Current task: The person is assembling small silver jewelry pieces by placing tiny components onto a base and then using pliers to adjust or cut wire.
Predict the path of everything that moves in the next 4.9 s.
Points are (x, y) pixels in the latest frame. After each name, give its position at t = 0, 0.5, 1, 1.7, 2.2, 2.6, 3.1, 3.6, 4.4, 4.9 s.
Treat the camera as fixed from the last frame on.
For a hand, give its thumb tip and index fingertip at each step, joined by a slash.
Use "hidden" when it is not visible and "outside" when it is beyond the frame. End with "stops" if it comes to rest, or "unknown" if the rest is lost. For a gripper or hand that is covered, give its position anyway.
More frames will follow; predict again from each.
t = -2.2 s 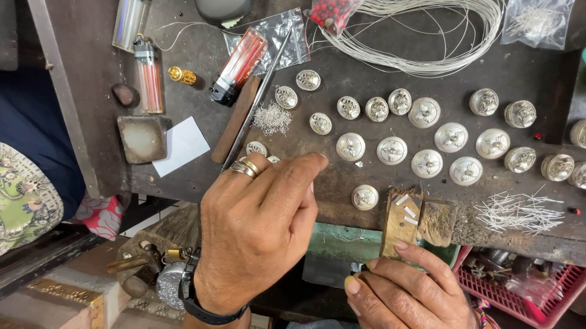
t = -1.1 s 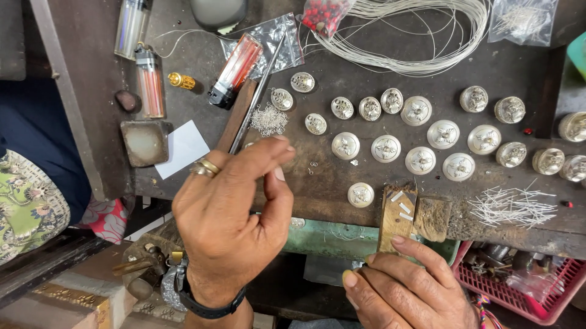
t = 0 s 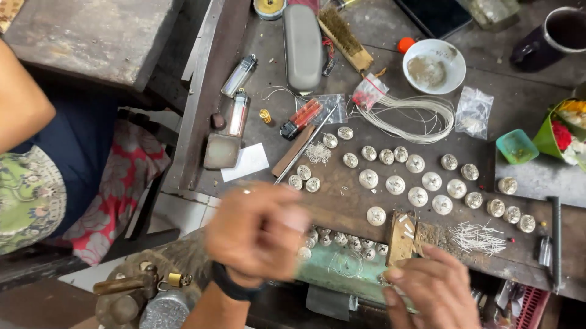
left hand: (284, 209)/(293, 197) (418, 300)/(389, 295) (381, 253)/(368, 243) (352, 228)/(334, 214) (361, 231)/(344, 220) (364, 232)/(353, 224) (366, 236)/(353, 222) (368, 235)/(355, 222) (375, 236)/(357, 229) (416, 240)/(402, 235)
right hand: (385, 289)/(394, 268) (445, 155)/(454, 137) outside (576, 271)/outside (518, 240)/(519, 220) (523, 238)/(514, 218) (516, 240)/(516, 219) (510, 240)/(513, 218) (512, 248)/(526, 224) (501, 252)/(539, 239)

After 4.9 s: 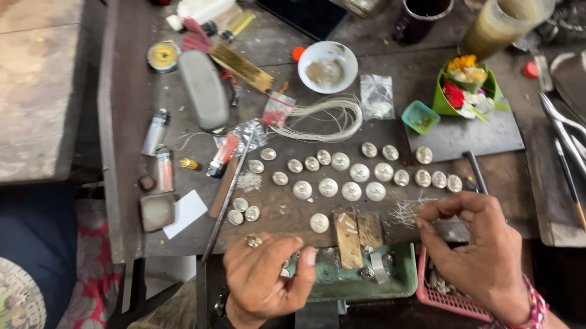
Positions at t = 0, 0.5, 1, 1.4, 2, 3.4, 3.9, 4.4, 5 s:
steel needle-nose pliers: (566, 126) (566, 126) (566, 126) (566, 126) (566, 126) outside (537, 236) (339, 255) (343, 239)
left hand: (309, 249)/(300, 247) (321, 287)/(319, 286) (356, 277)/(362, 255) (356, 280)/(359, 269) (343, 289)/(346, 284) (346, 276)/(346, 279) (292, 246)/(297, 246) (248, 227)/(249, 223) (261, 223)/(263, 226)
right hand: (422, 222)/(445, 201) (427, 217)/(437, 207) (380, 272)/(409, 249) (397, 291)/(387, 281) (477, 249)/(449, 228) outside (550, 189)/(526, 190) (354, 276)/(361, 257) (363, 267)/(359, 262)

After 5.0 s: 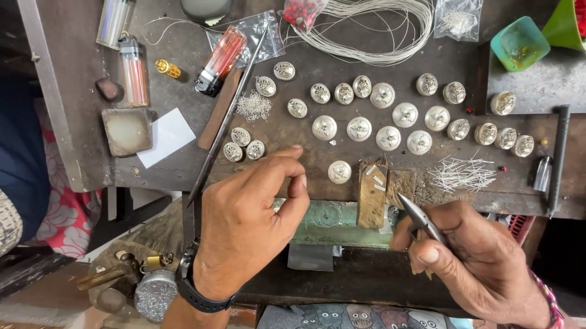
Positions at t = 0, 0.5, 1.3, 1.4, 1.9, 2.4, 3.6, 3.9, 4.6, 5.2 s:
steel needle-nose pliers: (422, 222) (385, 225) (383, 251) (383, 251) (380, 247) (380, 238) (385, 233) (384, 226) (396, 247) (390, 231)
tiny silver jump ring: (297, 148) (359, 221) (355, 231) (355, 231) (353, 236) (352, 234) (357, 228) (354, 219) (364, 241) (361, 226)
left hand: (291, 174)/(295, 181) (346, 219)/(351, 216) (346, 235)/(353, 230) (345, 236)/(353, 232) (344, 239)/(351, 235) (342, 242)/(347, 237) (348, 238)/(351, 231) (347, 233)/(350, 225) (358, 248)/(365, 234) (356, 235)/(371, 226)
right hand: (426, 251)/(413, 239) (415, 245)/(404, 262) (406, 261)/(408, 288) (406, 262)/(411, 284) (402, 267)/(410, 283) (386, 266)/(394, 252) (390, 259)/(400, 245) (385, 246)/(409, 238) (428, 279)/(416, 302) (399, 260)/(409, 243)

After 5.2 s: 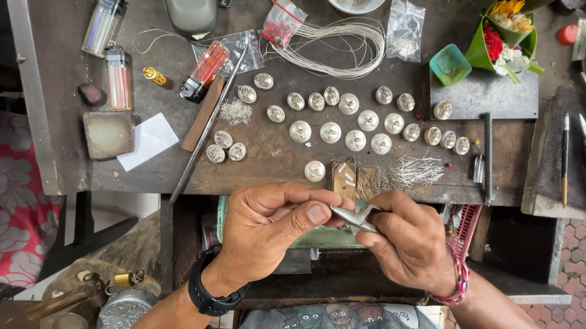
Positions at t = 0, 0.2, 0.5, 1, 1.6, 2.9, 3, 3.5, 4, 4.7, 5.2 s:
steel needle-nose pliers: (357, 219) (356, 216) (354, 216) (363, 217) (369, 221) (353, 222) (354, 222) (355, 218) (354, 218) (351, 218) (349, 217)
left hand: (326, 210)/(339, 203) (326, 208)/(338, 202) (323, 207)/(335, 200) (330, 207)/(335, 201) (331, 212)/(345, 205) (324, 205)/(335, 201) (324, 205)/(336, 202) (333, 210)/(334, 193) (330, 212)/(334, 191) (329, 206)/(332, 195) (317, 191)/(331, 194)
right hand: (365, 238)/(373, 226) (360, 232)/(373, 222) (358, 234)/(372, 224) (385, 237)/(392, 234) (392, 235)/(399, 241) (368, 240)/(379, 248) (368, 240)/(378, 248) (371, 240)/(367, 251) (375, 239)/(382, 254) (370, 235)/(378, 243) (368, 235)/(378, 242)

